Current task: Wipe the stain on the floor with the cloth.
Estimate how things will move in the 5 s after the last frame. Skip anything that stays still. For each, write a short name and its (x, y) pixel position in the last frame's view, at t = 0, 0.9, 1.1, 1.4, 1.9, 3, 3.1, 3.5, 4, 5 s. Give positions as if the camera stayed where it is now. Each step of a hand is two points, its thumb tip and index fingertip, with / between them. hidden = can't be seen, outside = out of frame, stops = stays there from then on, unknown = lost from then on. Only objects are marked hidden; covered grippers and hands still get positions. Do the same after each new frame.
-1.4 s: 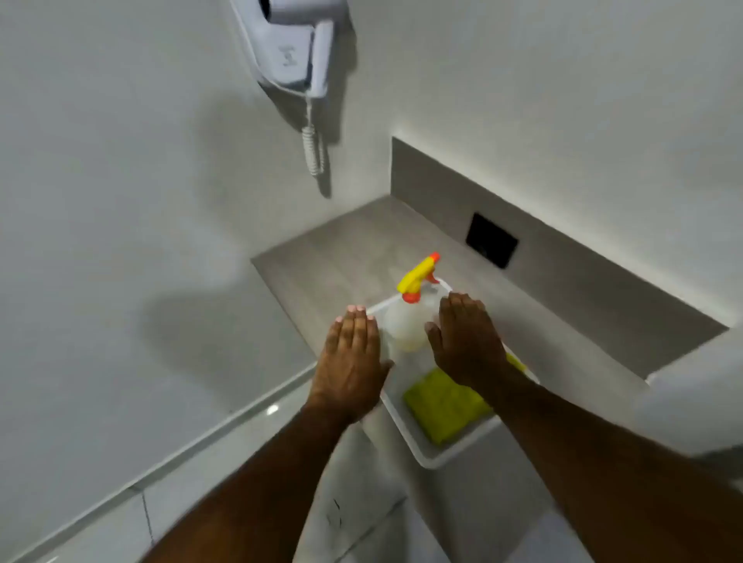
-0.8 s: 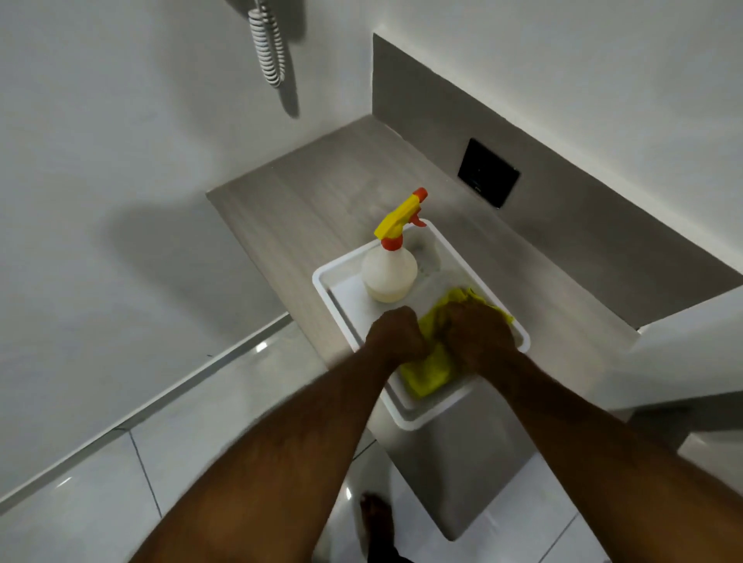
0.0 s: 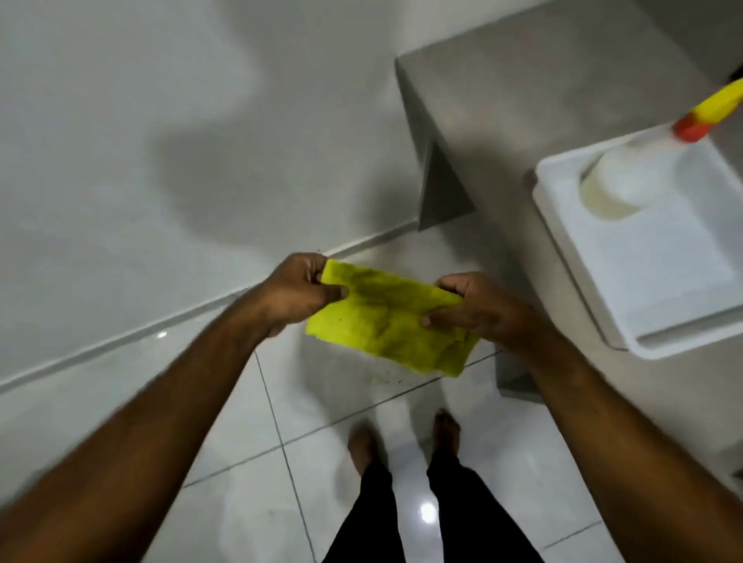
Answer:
yellow cloth: (392, 318) (401, 380) (398, 377) (401, 380) (408, 375) (367, 333) (354, 351) (364, 348) (388, 341) (375, 383)
left hand: (344, 296)/(347, 289) (382, 387)/(382, 390) (369, 383)/(350, 369) (357, 403)/(336, 362) (359, 399)/(332, 357) (357, 398)/(331, 357) (356, 398)/(330, 357) (356, 398)/(330, 358) (357, 400)/(351, 350) (357, 400)/(338, 355)
right hand: (424, 322)/(429, 309) (416, 370)/(416, 365) (417, 364)/(421, 354) (391, 388)/(401, 376) (400, 385)/(406, 369) (363, 344)/(362, 327) (353, 364)/(349, 349) (361, 359)/(359, 343) (386, 353)/(383, 337) (381, 398)/(371, 384)

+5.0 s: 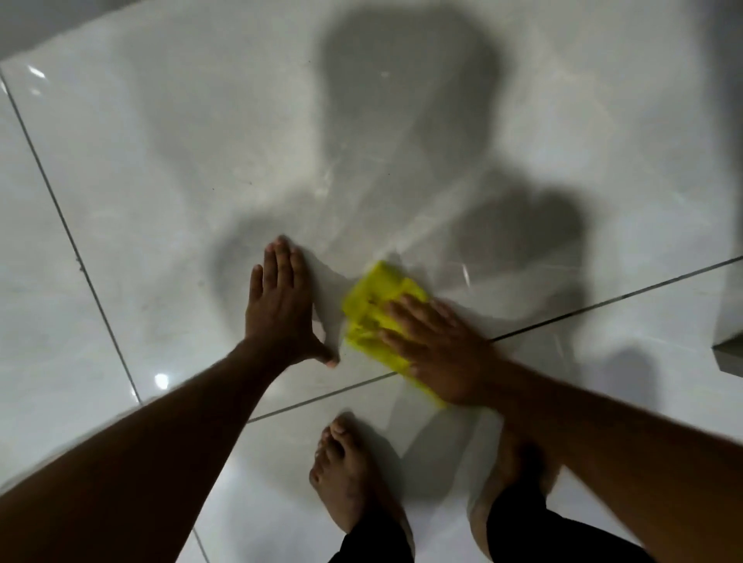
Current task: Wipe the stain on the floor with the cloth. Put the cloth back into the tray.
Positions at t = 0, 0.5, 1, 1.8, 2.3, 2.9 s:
yellow cloth: (395, 325) (413, 323) (461, 317) hidden hidden hidden
left hand: (344, 369)/(293, 245) (344, 367)/(287, 250) (379, 362)/(317, 269) unknown
right hand: (409, 360)/(385, 325) (430, 353)/(402, 324) (489, 334)/(555, 334) unknown

